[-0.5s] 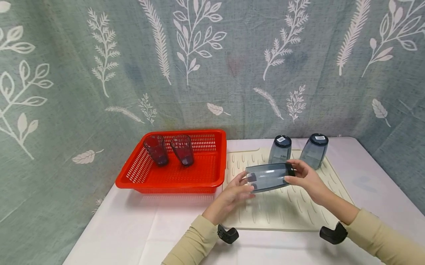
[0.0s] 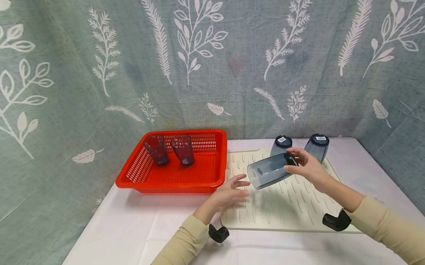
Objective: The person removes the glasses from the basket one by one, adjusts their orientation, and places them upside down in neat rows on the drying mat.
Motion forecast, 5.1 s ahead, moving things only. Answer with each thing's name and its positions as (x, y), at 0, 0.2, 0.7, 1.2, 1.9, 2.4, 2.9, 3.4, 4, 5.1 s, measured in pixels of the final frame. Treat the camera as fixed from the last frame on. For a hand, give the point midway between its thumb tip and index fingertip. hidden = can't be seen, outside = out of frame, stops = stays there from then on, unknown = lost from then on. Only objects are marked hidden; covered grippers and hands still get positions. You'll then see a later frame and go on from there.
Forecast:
smoky blue drinking glass: (272, 170) (271, 168) (268, 163) (261, 159) (253, 153) (249, 150) (246, 150) (243, 152) stops
left hand: (240, 183) (238, 185) (229, 176) (202, 148) (175, 132) (175, 134) (175, 136) (171, 139) (171, 139) (173, 142)
right hand: (277, 158) (276, 155) (266, 150) (255, 146) (245, 141) (240, 139) (236, 140) stops

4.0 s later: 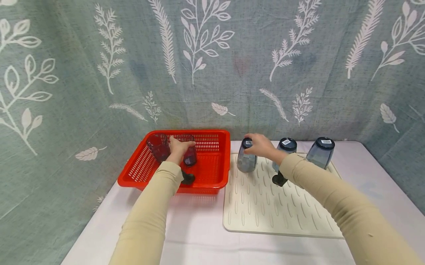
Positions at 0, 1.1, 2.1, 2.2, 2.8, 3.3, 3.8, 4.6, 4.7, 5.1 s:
smoky blue drinking glass: (187, 151) (187, 150) (194, 145) (194, 143) (200, 135) (207, 130) (221, 133) (241, 152) (244, 154) (254, 164)
left hand: (175, 138) (177, 142) (184, 136) (185, 135) (189, 127) (195, 123) (207, 126) (222, 144) (224, 146) (234, 156)
right hand: (236, 144) (239, 144) (244, 145) (245, 146) (254, 147) (260, 149) (261, 154) (263, 160) (263, 161) (266, 165)

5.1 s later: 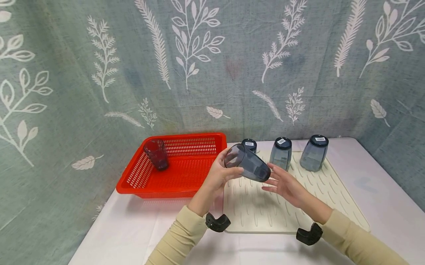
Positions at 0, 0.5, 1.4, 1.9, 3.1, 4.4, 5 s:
smoky blue drinking glass: (247, 163) (255, 171) (263, 182) (267, 186) (291, 188) (313, 181) (317, 180)
left hand: (229, 157) (235, 166) (241, 176) (244, 180) (248, 185) (240, 181) (235, 174)
right hand: (261, 165) (264, 171) (269, 181) (272, 186) (294, 180) (318, 171) (320, 168)

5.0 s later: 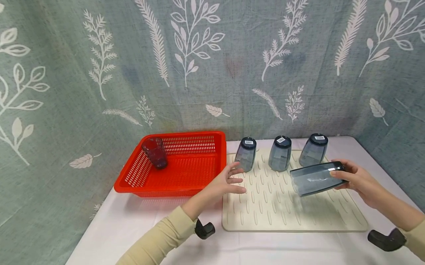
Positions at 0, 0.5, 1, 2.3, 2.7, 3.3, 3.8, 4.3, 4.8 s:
smoky blue drinking glass: (317, 179) (321, 178) (327, 177) (333, 175) (332, 176) (330, 176) (325, 176) stops
left hand: (235, 174) (230, 169) (223, 165) (173, 147) (163, 146) (146, 143) (135, 135) (137, 138) (143, 144)
right hand: (320, 167) (324, 166) (330, 164) (329, 161) (328, 161) (328, 161) (320, 163) stops

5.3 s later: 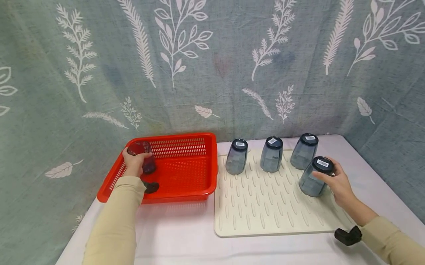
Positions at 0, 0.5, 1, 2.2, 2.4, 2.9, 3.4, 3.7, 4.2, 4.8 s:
smoky blue drinking glass: (143, 158) (144, 157) (146, 149) (159, 135) (166, 133) (186, 134) (205, 137) (214, 141) (231, 145) (249, 152)
left hand: (131, 150) (131, 147) (132, 139) (142, 123) (148, 121) (166, 123) (182, 127) (189, 131) (205, 135) (222, 143)
right hand: (310, 163) (312, 163) (314, 164) (327, 156) (326, 156) (313, 152) (303, 152) (298, 153) (286, 155) (275, 158)

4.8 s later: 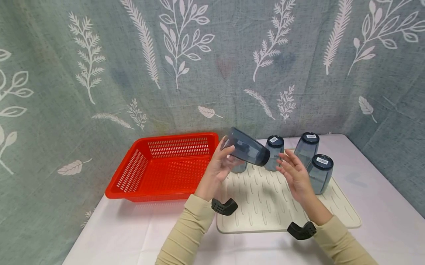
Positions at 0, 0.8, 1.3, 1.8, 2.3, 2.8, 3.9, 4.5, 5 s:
smoky blue drinking glass: (247, 148) (258, 159) (261, 165) (264, 168) (268, 169) (270, 169) (272, 172) (269, 176) (264, 179)
left hand: (224, 141) (235, 153) (238, 161) (242, 166) (245, 171) (244, 172) (232, 158) (219, 151) (207, 145)
right hand: (275, 155) (268, 163) (266, 167) (268, 167) (272, 167) (274, 164) (274, 161) (265, 162) (256, 166)

